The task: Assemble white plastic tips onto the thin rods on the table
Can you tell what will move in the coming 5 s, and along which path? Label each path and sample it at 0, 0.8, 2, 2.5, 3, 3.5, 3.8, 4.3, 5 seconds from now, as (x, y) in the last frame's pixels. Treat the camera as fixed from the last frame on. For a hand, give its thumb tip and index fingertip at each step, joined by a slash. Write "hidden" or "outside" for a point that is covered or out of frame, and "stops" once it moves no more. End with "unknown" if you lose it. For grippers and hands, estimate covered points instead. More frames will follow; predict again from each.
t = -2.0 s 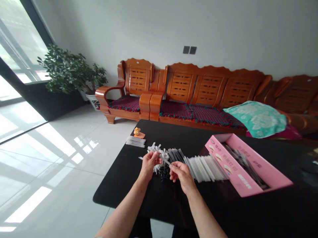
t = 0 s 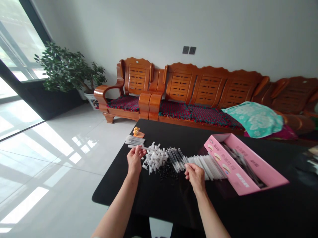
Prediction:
translucent white pen barrel: (137, 147) (167, 170) (169, 169) (211, 163) hidden hidden hidden hidden hidden
translucent white pen barrel: hidden hidden hidden hidden hidden hidden (132, 151) (143, 161) (162, 160)
left hand: (141, 145)/(143, 147) (162, 153)/(166, 157) (151, 145)/(154, 149) (157, 153)/(157, 155) (153, 156)/(155, 154) (138, 150)/(141, 145) (139, 152)/(140, 151) (153, 161)/(156, 162) (158, 153)/(160, 155)
right hand: (185, 163)/(184, 167) (169, 167)/(164, 174) (170, 170)/(168, 176) (209, 163)/(210, 163) (198, 169)/(196, 169) (192, 171)/(190, 171) (190, 175)/(187, 174) (172, 168)/(169, 174) (171, 163)/(169, 169)

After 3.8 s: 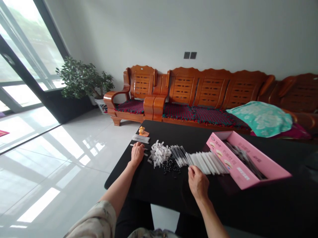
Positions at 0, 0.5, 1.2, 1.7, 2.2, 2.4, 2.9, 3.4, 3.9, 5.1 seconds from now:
translucent white pen barrel: (138, 147) (148, 154) (165, 153) (164, 154) (162, 154) (162, 154) (162, 154) (162, 155) (154, 149) (167, 159)
left hand: (144, 149)/(145, 148) (157, 154)/(159, 155) (161, 146)/(163, 150) (161, 147)/(162, 150) (160, 147)/(161, 151) (160, 147)/(160, 151) (159, 147)/(160, 151) (160, 148)/(161, 152) (156, 147)/(157, 150) (163, 149)/(166, 150)
right hand: (191, 167)/(189, 167) (174, 160)/(171, 167) (173, 155)/(172, 161) (172, 157)/(170, 162) (170, 157)/(169, 163) (169, 158)/(169, 163) (170, 156)/(169, 162) (170, 159)/(169, 164) (171, 158)/(171, 161) (169, 161)/(167, 167)

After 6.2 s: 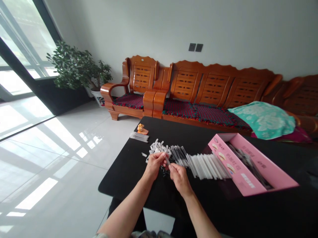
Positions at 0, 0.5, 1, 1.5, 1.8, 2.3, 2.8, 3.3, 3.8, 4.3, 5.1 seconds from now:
translucent white pen barrel: (168, 164) (170, 165) (172, 163) (176, 171) (210, 162) hidden hidden hidden hidden hidden hidden
translucent white pen barrel: hidden hidden hidden hidden hidden hidden hidden (136, 144) (153, 159) (165, 161) (164, 163)
left hand: (166, 153)/(169, 157) (168, 154)/(171, 158) (169, 152)/(171, 157) (161, 146)/(162, 148) (164, 153)/(163, 154) (166, 155)/(166, 154) (143, 146)/(146, 140) (143, 147)/(144, 146) (164, 160)/(166, 161) (160, 158)/(162, 158) (161, 157)/(162, 158)
right hand: (170, 165)/(167, 171) (172, 165)/(166, 171) (173, 164)/(168, 170) (179, 172)/(177, 175) (206, 163)/(206, 165) (205, 161)/(204, 162) (186, 174)/(184, 172) (182, 173)/(180, 171) (171, 159)/(169, 167) (171, 164)/(170, 167) (171, 166)/(169, 170)

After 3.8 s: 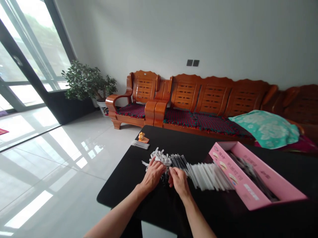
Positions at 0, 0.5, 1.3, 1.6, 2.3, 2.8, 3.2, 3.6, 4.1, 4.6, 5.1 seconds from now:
translucent white pen barrel: (153, 167) (165, 170) (164, 171) (163, 170) (163, 170) (157, 164) (153, 163) (159, 167) (149, 162) (156, 164) (167, 176)
left hand: (164, 168)/(166, 170) (160, 167)/(162, 167) (161, 166)/(162, 167) (160, 165)/(161, 167) (161, 165)/(161, 167) (159, 163)/(159, 166) (158, 163)/(158, 165) (159, 163)/(159, 165) (154, 162)/(155, 162) (160, 165)/(161, 165) (161, 164)/(164, 163)
right hand: (170, 167)/(169, 176) (171, 172)/(170, 176) (170, 175)/(169, 179) (169, 174)/(169, 178) (169, 175)/(170, 177) (171, 175)/(172, 176) (176, 172)/(176, 174) (171, 173)/(169, 178) (191, 175)/(189, 180) (186, 171)/(185, 172) (171, 181)/(169, 184)

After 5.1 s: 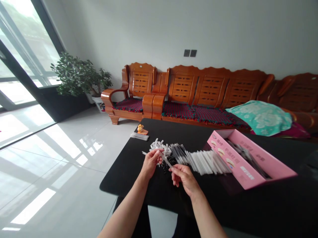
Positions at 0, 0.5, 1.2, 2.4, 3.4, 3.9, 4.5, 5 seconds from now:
translucent white pen barrel: (168, 163) (169, 165) (171, 165) (216, 157) hidden hidden hidden hidden
translucent white pen barrel: hidden hidden hidden hidden hidden (136, 146) (160, 152) (165, 150)
left hand: (162, 152)/(164, 151) (166, 155)/(167, 156) (168, 155)/(169, 156) (154, 152)/(154, 147) (143, 144)/(145, 140) (144, 144)/(146, 144) (166, 154)/(171, 154) (160, 147)/(163, 146)
right hand: (172, 167)/(169, 170) (172, 165)/(169, 172) (174, 165)/(169, 173) (217, 160)/(214, 156) (189, 163)/(186, 159) (189, 163)/(186, 160) (172, 157)/(169, 152) (175, 157)/(172, 153)

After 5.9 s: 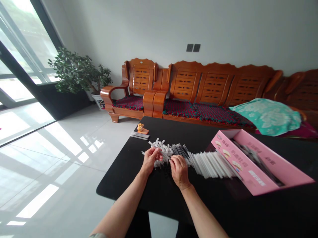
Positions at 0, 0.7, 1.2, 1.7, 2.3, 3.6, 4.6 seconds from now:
translucent white pen barrel: (163, 155) (163, 155) (163, 154) (163, 155) (153, 147) (163, 155) (201, 164)
left hand: (159, 149)/(161, 151) (159, 149)/(161, 151) (159, 148)/(161, 151) (159, 149)/(161, 151) (157, 147)/(158, 149) (158, 149)/(160, 147) (155, 143)/(155, 143)
right hand: (172, 161)/(170, 160) (171, 161)/(171, 159) (171, 161)/(170, 160) (172, 161)/(170, 160) (172, 162)/(171, 159) (169, 160)/(165, 162) (202, 166)/(200, 165)

